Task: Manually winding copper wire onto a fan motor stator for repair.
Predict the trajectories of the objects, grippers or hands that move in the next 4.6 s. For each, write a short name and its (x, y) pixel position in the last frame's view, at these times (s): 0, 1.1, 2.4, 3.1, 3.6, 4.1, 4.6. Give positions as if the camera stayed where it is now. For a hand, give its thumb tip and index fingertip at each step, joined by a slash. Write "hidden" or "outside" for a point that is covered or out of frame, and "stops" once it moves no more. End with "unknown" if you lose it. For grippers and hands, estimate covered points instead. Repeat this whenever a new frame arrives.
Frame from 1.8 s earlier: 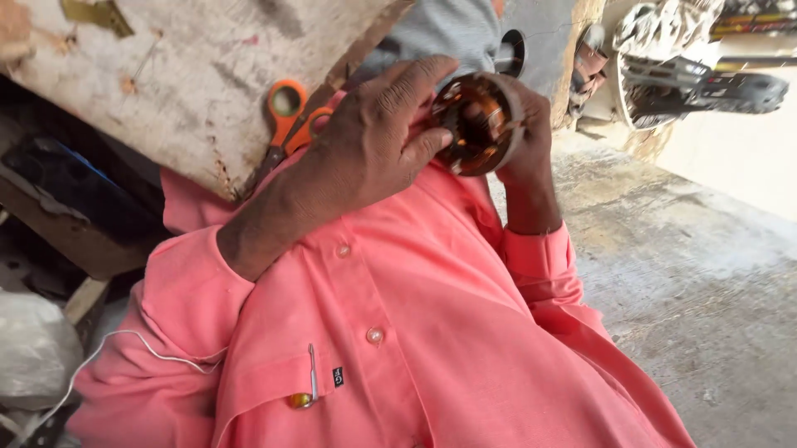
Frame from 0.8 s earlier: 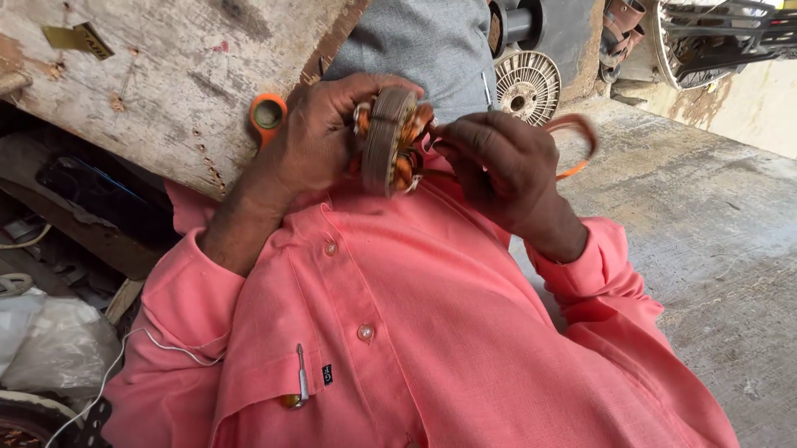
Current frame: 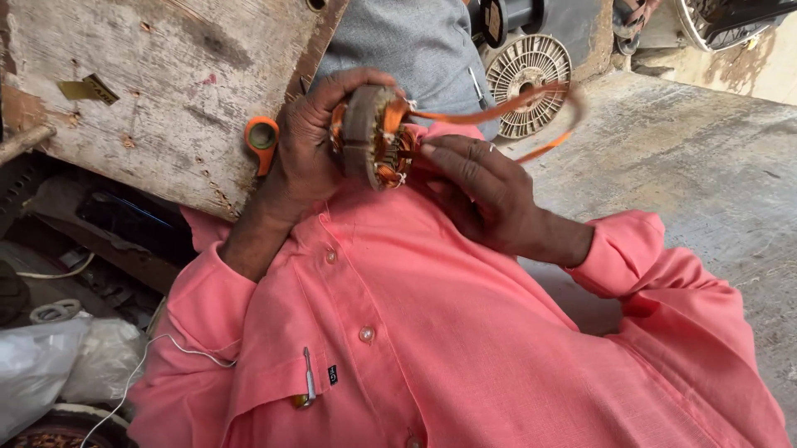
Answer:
fan motor stator with copper windings: (371, 137) (416, 147) (395, 157) (385, 155) (378, 152) (381, 153) (369, 151)
tied copper wire coil loop: (523, 119) (560, 130) (518, 98) (505, 115) (486, 113) (473, 127) (463, 116)
left hand: (375, 119)/(383, 82) (384, 117)/(387, 110) (382, 160)/(389, 149) (370, 157)/(390, 144) (379, 161)/(394, 141) (352, 143)/(364, 133) (357, 162)/(374, 142)
right hand: (431, 188)/(426, 156) (468, 150)/(460, 146) (410, 185)/(399, 159) (415, 183)/(413, 158) (402, 186)/(405, 163) (406, 198)/(415, 178) (440, 186)/(409, 151)

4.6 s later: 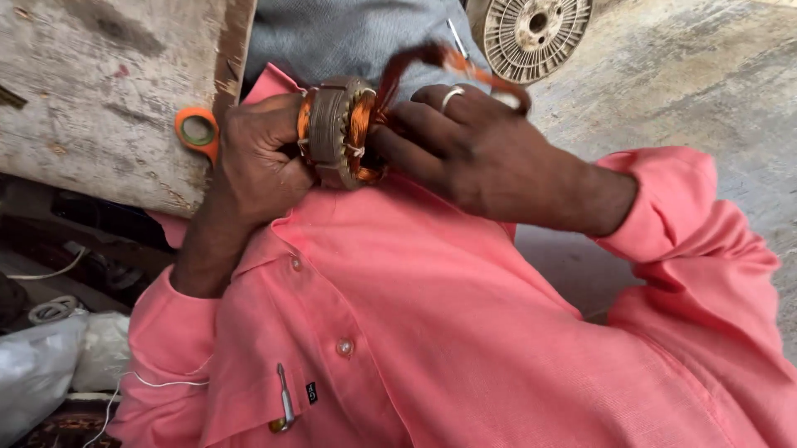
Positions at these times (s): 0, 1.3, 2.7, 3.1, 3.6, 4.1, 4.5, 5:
fan motor stator with copper windings: (336, 133) (344, 131) (335, 130) (340, 134) (347, 127) (354, 133) (356, 126) (352, 126)
tied copper wire coil loop: (448, 75) (440, 105) (441, 80) (442, 102) (439, 129) (454, 112) (447, 104) (442, 108)
left hand: (328, 145)/(342, 121) (358, 152)/(342, 124) (348, 143)/(336, 119) (343, 147)/(339, 134) (343, 136)/(332, 117) (360, 137)/(332, 122) (339, 120)/(330, 122) (342, 117)/(327, 112)
right hand: (427, 167)/(383, 129) (389, 177)/(383, 150) (389, 165)/(368, 132) (391, 169)/(374, 143) (377, 152)/(377, 121) (388, 171)/(380, 132) (386, 154)/(380, 135) (391, 142)/(375, 130)

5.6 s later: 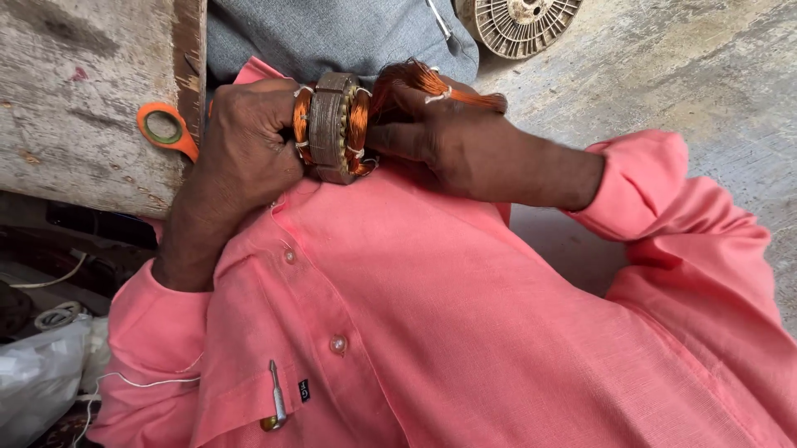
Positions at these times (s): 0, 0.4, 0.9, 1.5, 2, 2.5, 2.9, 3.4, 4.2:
tied copper wire coil loop: (433, 87) (432, 80) (432, 68) (428, 81) (437, 82) (435, 81) (441, 59) (435, 87) (433, 81)
left hand: (326, 124)/(320, 117) (320, 124)/(322, 116) (325, 129)/(315, 121) (336, 132)/(309, 120) (344, 129)/(324, 120) (347, 136)/(321, 117) (331, 133)/(318, 111) stops
right hand: (399, 164)/(357, 140) (396, 160)/(363, 138) (398, 152)/(359, 135) (381, 167)/(360, 136) (388, 165)/(363, 131) (413, 159)/(356, 151) (402, 156)/(367, 134) (398, 155)/(356, 134) (401, 162)/(361, 144)

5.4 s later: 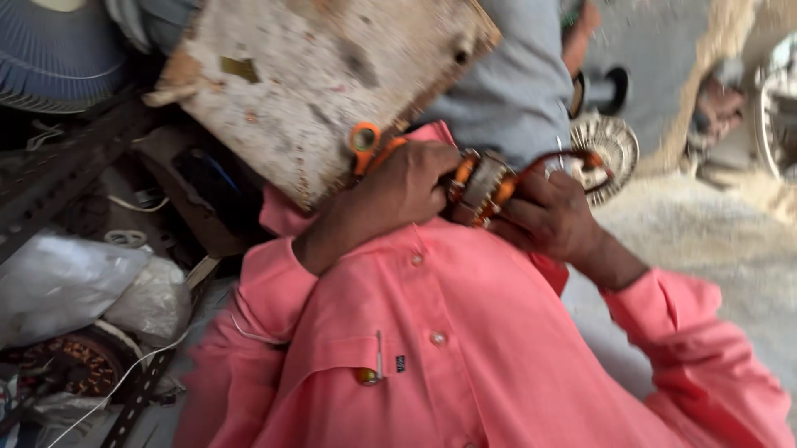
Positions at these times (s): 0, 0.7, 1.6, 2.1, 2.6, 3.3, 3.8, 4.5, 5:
fan motor stator with copper windings: (479, 189) (469, 189) (481, 195) (526, 151) (526, 151) (526, 151) (489, 177) stops
tied copper wire coil loop: (567, 168) (559, 169) (564, 170) (577, 148) (577, 148) (577, 148) (566, 157) (564, 166) (565, 166)
small olive insulation paper piece: (237, 68) (242, 83) (507, 169) (538, 189) hidden hidden hidden hidden hidden
left hand: (428, 182)/(438, 170) (231, 84)/(234, 79) (495, 169)/(509, 163) (524, 202)/(552, 183) (520, 202)/(550, 184) (502, 214)/(535, 187) (464, 229)/(501, 158) stops
right hand: (491, 227)/(498, 211) (487, 225)/(484, 206) (489, 240)/(487, 202) (538, 213)/(549, 176) (526, 212)/(549, 188) (513, 210)/(524, 195) (494, 212)/(505, 187) (485, 221)/(498, 207) (487, 218)/(489, 189)

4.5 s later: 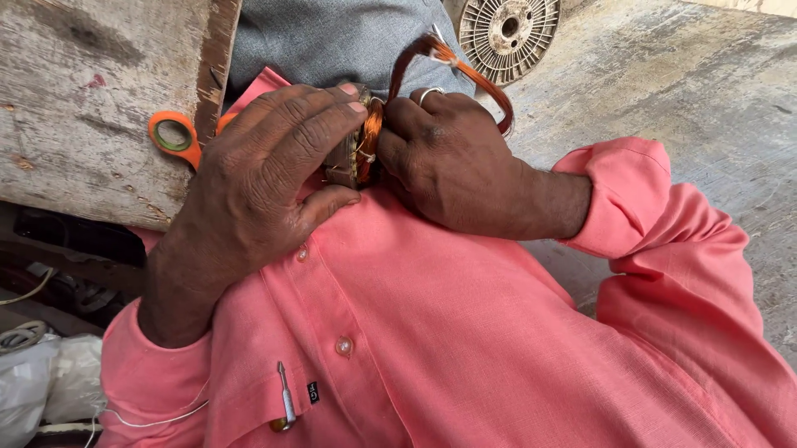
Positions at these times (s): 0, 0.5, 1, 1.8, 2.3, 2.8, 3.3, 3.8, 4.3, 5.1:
fan motor stator with copper windings: (350, 138) (346, 140) (350, 135) (353, 138) (352, 138) (360, 143) (364, 143) (353, 144) (349, 147) (391, 158)
left hand: (360, 204)/(356, 108) (355, 201)/(352, 111) (356, 200)/(353, 109) (360, 200)/(352, 117) (352, 205)/(334, 113) (357, 208)/(340, 117) (355, 210)/(336, 116) (358, 216)/(349, 86) (357, 213)/(341, 75) (392, 198)/(396, 61)
right hand: (383, 174)/(392, 151) (382, 172)/(370, 135) (378, 168)/(373, 133) (385, 167)/(376, 144) (413, 179)/(379, 148) (401, 187)/(369, 156) (415, 172)/(404, 158) (396, 176)/(405, 152) (381, 176)/(386, 144) (391, 188)/(384, 157)

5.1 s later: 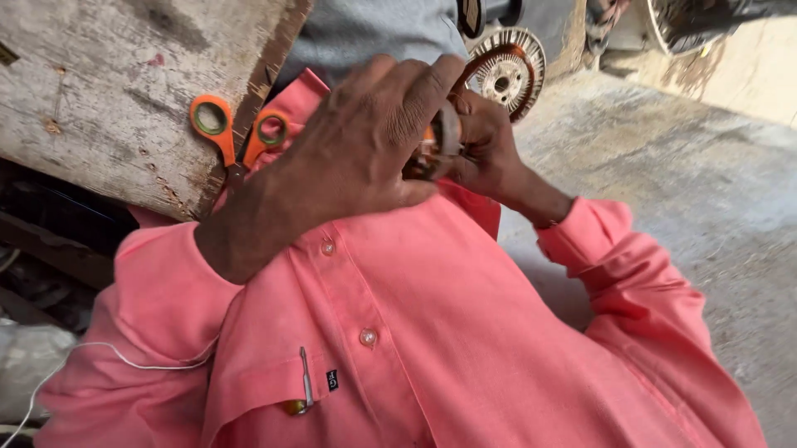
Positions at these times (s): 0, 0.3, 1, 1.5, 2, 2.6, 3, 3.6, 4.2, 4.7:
fan motor stator with copper windings: (432, 139) (422, 143) (417, 150) (387, 146) (379, 140) (378, 142) (374, 140) (368, 135) (375, 146) (378, 149)
tied copper wire coil loop: (496, 70) (505, 75) (489, 87) (469, 95) (475, 90) (472, 118) (470, 111) (468, 103) (458, 136) (471, 130)
left hand: (421, 180)/(458, 53) (237, 217)/(176, 62) (385, 142)/(376, 148) (323, 146)/(324, 149) (349, 131)/(343, 135) (351, 134)/(347, 128) (357, 138)/(349, 132) (365, 138)/(350, 127) (365, 152)/(366, 132) (351, 156)/(359, 141)
right hand: (418, 175)/(415, 146) (421, 171)/(425, 142) (413, 181)/(409, 138) (406, 180)/(393, 146) (417, 175)/(411, 145) (417, 184)/(410, 162) (418, 182)/(406, 157) (422, 176)/(396, 141) (409, 167)/(409, 150) (410, 176)/(411, 150)

